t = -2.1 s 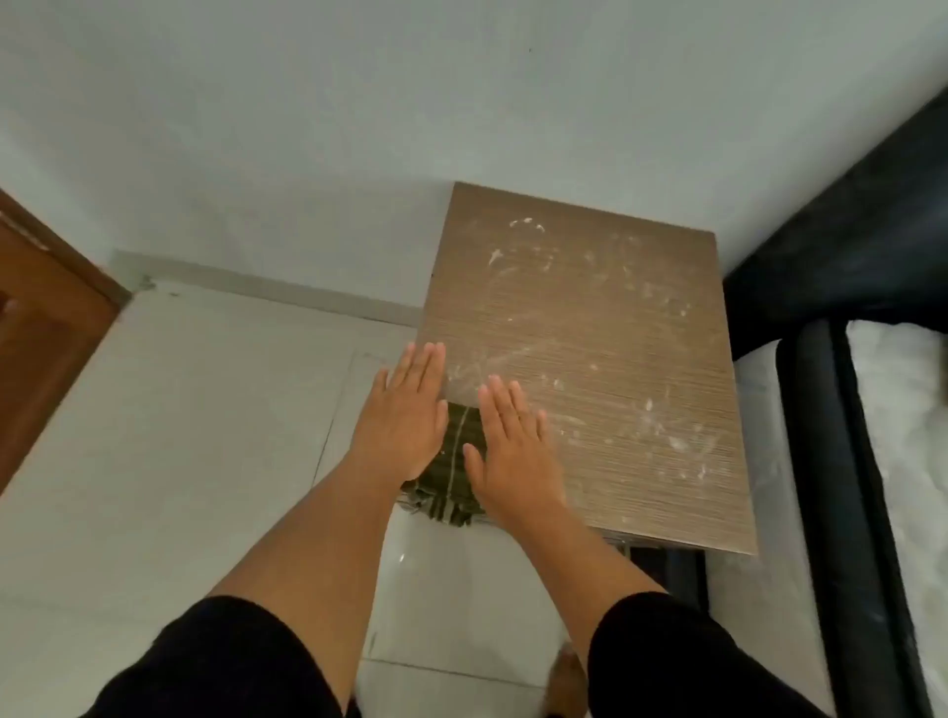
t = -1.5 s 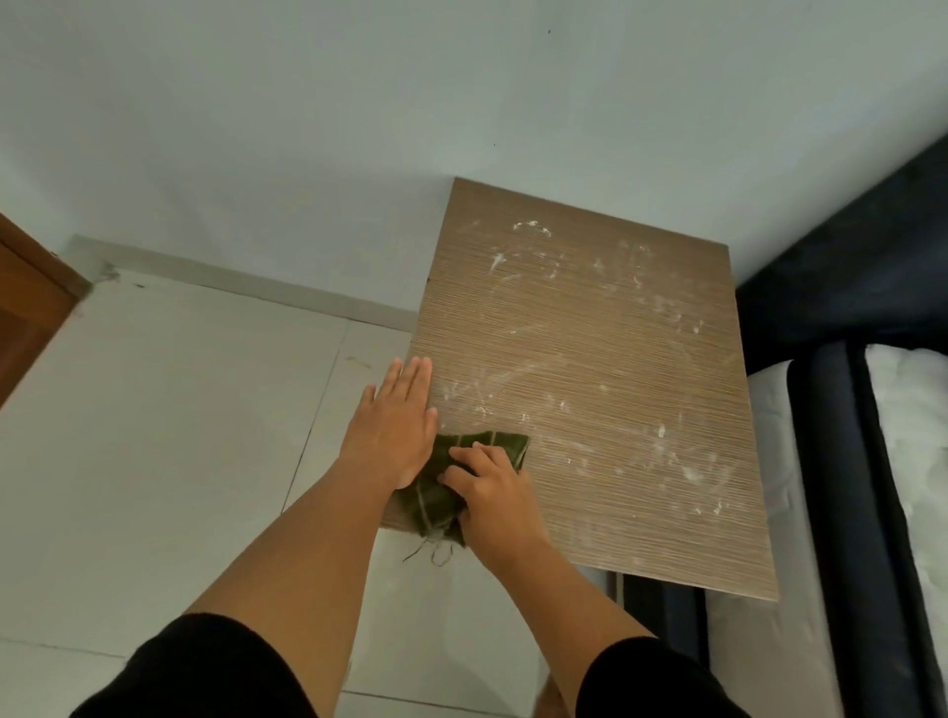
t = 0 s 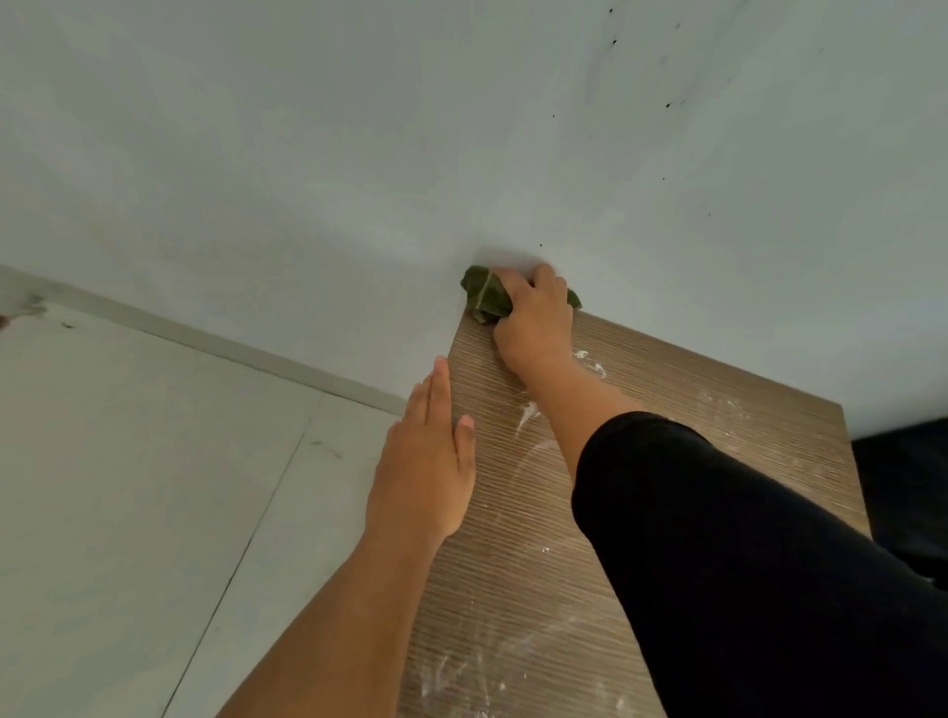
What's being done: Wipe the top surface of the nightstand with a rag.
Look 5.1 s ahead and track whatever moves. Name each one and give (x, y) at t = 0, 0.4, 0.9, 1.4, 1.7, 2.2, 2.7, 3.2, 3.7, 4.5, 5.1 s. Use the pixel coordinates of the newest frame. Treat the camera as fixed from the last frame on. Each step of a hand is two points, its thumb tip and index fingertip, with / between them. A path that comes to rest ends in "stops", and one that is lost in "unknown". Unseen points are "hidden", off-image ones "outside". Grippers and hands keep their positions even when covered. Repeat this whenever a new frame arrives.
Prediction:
green striped rag: (499, 295) (494, 318) (452, 469) outside outside outside (599, 577) (592, 348) (558, 308) (527, 409) (500, 645)
left hand: (466, 411)/(437, 351) (466, 403)/(434, 351) (359, 436)/(422, 434) (262, 614)/(369, 608) outside outside (463, 512)/(465, 479) (483, 398)/(475, 347) (482, 396)/(479, 346) (473, 402)/(471, 355) (444, 540)/(443, 471)
right hand: (511, 314)/(494, 270) (503, 337)/(478, 297) (464, 475)/(431, 426) outside/(351, 679) outside outside (588, 566)/(576, 479) (595, 356)/(588, 302) (541, 321)/(557, 288) (513, 399)/(508, 383) (484, 620)/(477, 584)

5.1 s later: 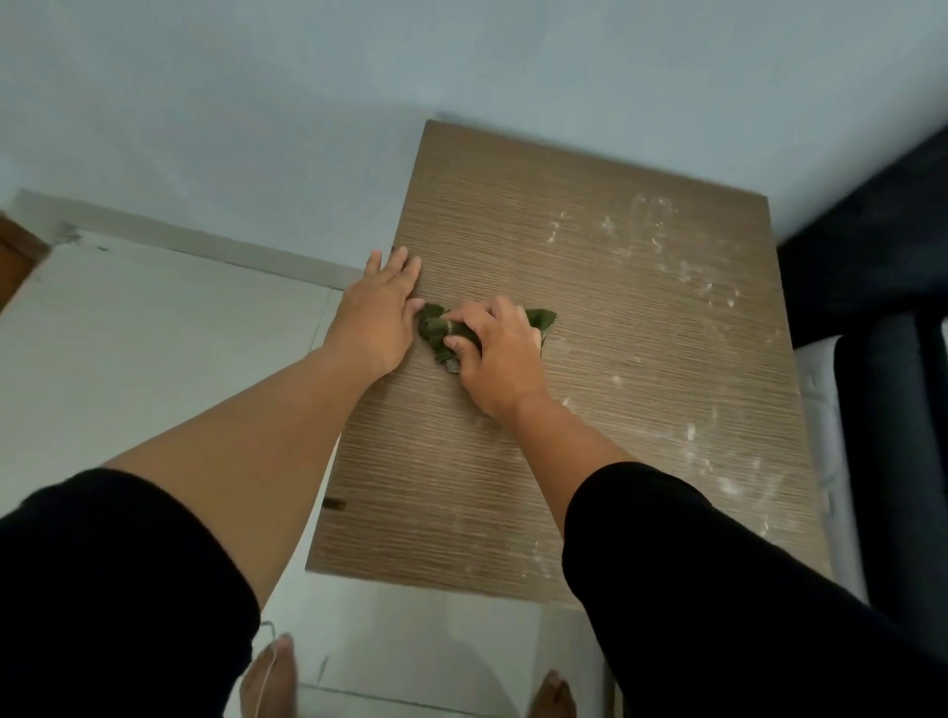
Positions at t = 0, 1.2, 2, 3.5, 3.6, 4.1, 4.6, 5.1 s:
green striped rag: (456, 333) (480, 623) (603, 239) (571, 170) (565, 184) (548, 305) (544, 372) (535, 505)
left hand: (417, 291)/(413, 247) (469, 416)/(445, 351) (525, 271)/(510, 227) (520, 224)/(508, 184) (515, 222)/(507, 181) (506, 217)/(508, 178) (506, 309)/(493, 276) (504, 341)/(490, 297)
right hand: (448, 331)/(443, 315) (460, 635)/(444, 600) (596, 235)/(588, 224) (562, 163)/(559, 151) (556, 180)/(552, 167) (535, 304)/(531, 284) (532, 370)/(527, 346) (523, 511)/(513, 480)

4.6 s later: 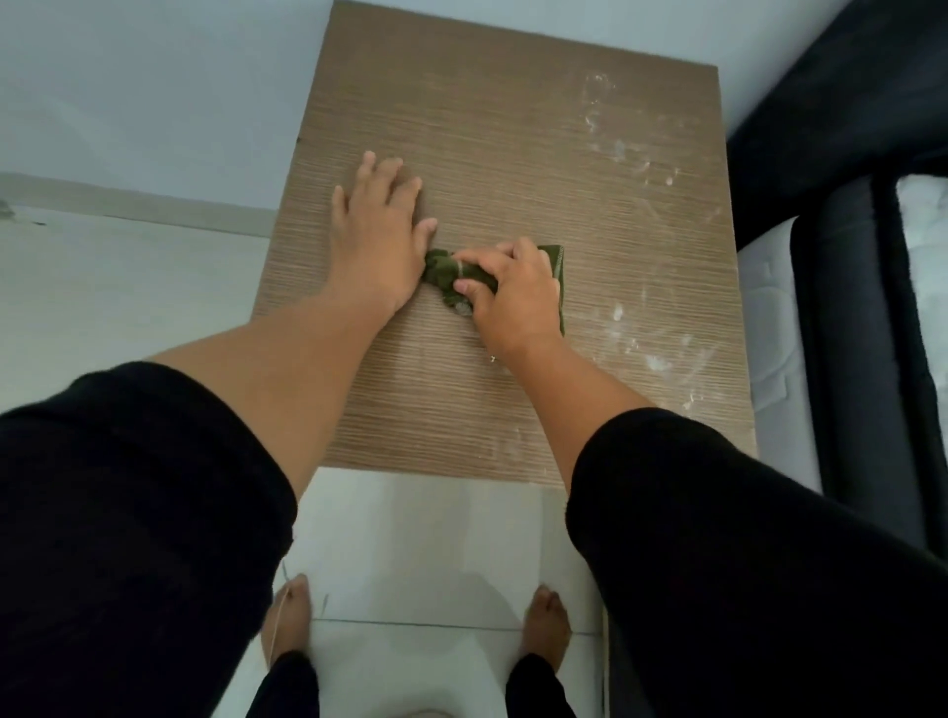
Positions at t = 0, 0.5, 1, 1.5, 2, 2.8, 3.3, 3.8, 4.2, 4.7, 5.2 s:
green striped rag: (471, 275) (466, 408) (475, 489) (570, 210) (592, 41) (564, 43) (552, 165) (547, 287) (546, 361) (542, 472) (614, 390)
left hand: (427, 215)/(412, 181) (426, 247)/(408, 203) (451, 302)/(414, 253) (503, 188)/(480, 144) (516, 133)/(500, 96) (509, 120)/(502, 93) (503, 114)/(502, 100) (507, 161)/(502, 126) (509, 216)/(487, 183) (516, 275)/(489, 231) (553, 245)/(521, 211)
right hand: (456, 274)/(451, 250) (453, 414)/(443, 385) (476, 492)/(465, 461) (577, 204)/(571, 174) (595, 35)/(592, 18) (563, 38)/(559, 28) (539, 166)/(537, 147) (535, 289)/(530, 265) (534, 364)/(527, 336) (538, 476)/(528, 446) (614, 382)/(602, 353)

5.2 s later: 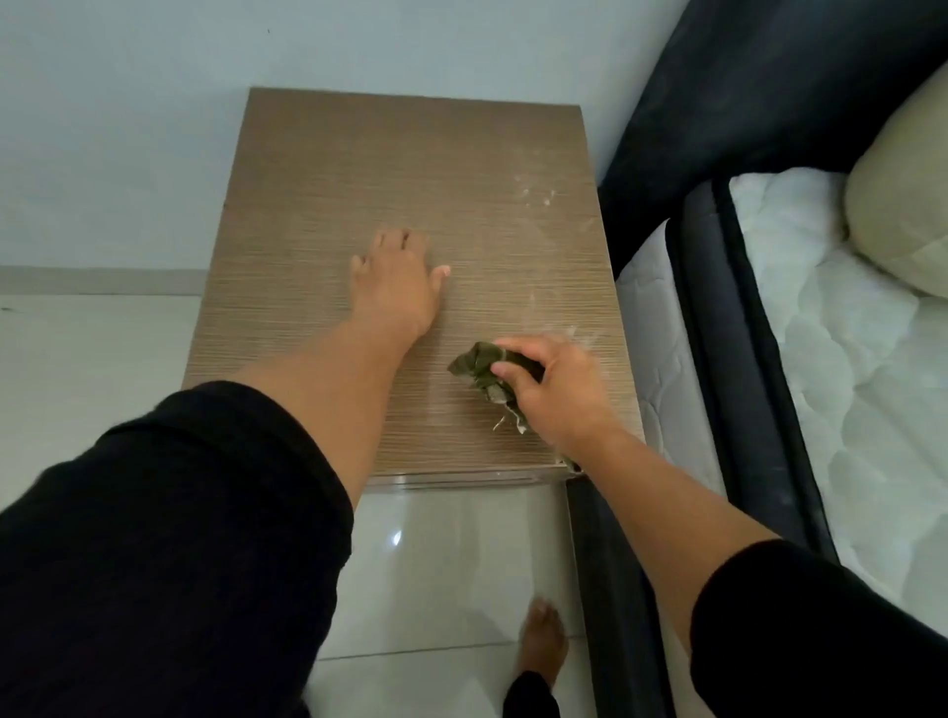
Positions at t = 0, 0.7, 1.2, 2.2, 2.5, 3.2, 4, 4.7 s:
green striped rag: (496, 367) (518, 109) (527, 87) (510, 152) (510, 181) (511, 245) (519, 396) (573, 338)
left hand: (443, 259)/(417, 234) (471, 172)/(455, 139) (469, 157)/(454, 128) (467, 156)/(454, 129) (469, 157)/(459, 149) (467, 196)/(459, 174) (485, 301)/(472, 272) (505, 269)/(486, 233)
right hand: (493, 360)/(484, 338) (526, 104)/(511, 95) (532, 82)/(525, 70) (502, 148)/(498, 137) (501, 179)/(497, 167) (503, 244)/(499, 229) (512, 399)/(509, 378) (556, 346)/(566, 317)

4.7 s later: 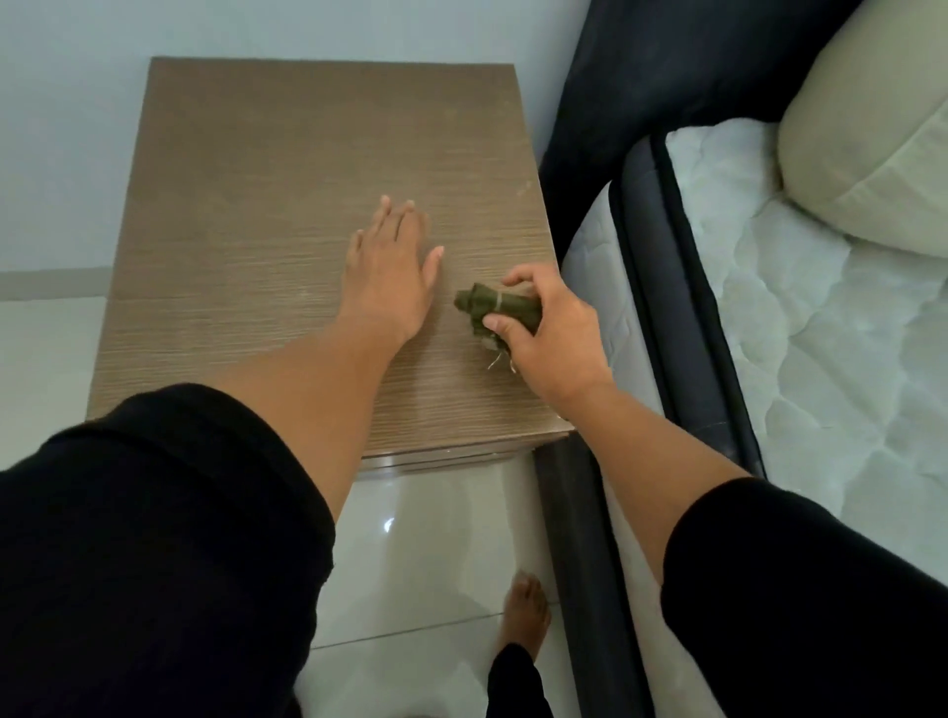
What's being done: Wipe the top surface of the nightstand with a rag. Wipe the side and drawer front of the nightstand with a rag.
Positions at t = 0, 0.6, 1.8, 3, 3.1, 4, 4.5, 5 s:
green striped rag: (502, 308) (525, 107) (476, 88) (514, 276) (518, 295) (529, 443) (580, 407) (590, 400)
left hand: (433, 242)/(413, 205) (458, 146)/(440, 118) (448, 134)/(433, 114) (449, 203)/(433, 179) (449, 221)/(432, 194) (479, 327)/(466, 280) (515, 322)/(513, 279) (546, 325)/(547, 284)
right hand: (486, 318)/(494, 286) (524, 101)/(529, 91) (470, 79)/(467, 68) (508, 268)/(502, 251) (511, 292)/(506, 274) (541, 429)/(526, 418) (586, 367)/(575, 354) (567, 344)/(558, 334)

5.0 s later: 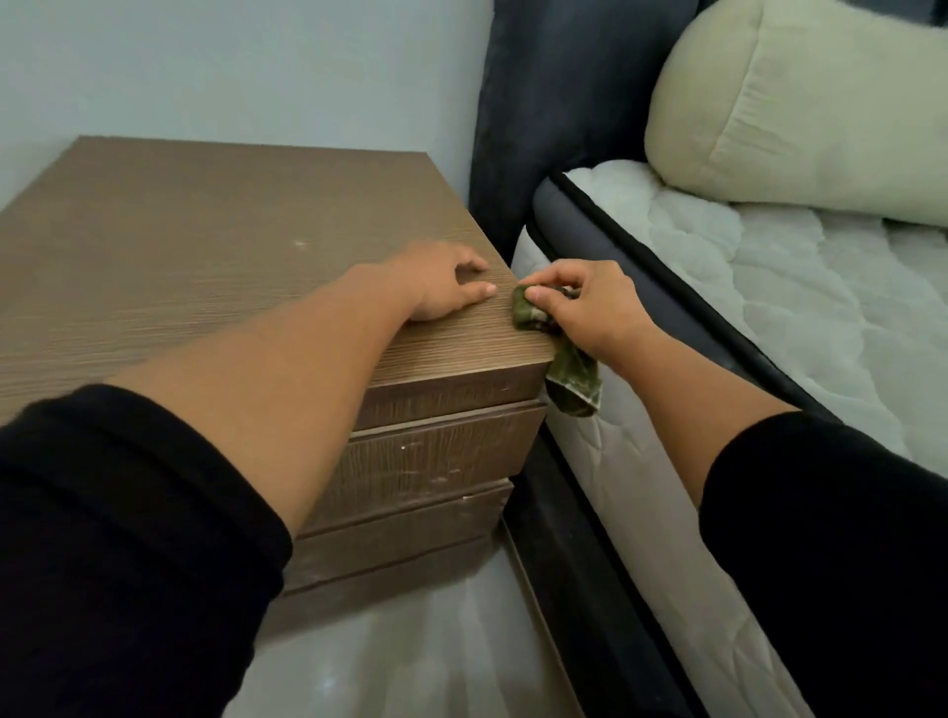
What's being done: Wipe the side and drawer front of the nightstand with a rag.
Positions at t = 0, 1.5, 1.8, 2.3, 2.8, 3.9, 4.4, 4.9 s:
green striped rag: (563, 352) (238, 466) (1, 519) outside outside outside outside outside
wood-grain nightstand drawer: (363, 474) (363, 474) (363, 474) (363, 474) (363, 474) (336, 529) (336, 510) (331, 511)
left hand: (496, 284)/(489, 259) (148, 384)/(185, 351) outside outside outside outside outside outside
right hand: (523, 286)/(511, 280) (257, 414)/(274, 393) (9, 456)/(37, 430) outside outside outside outside outside

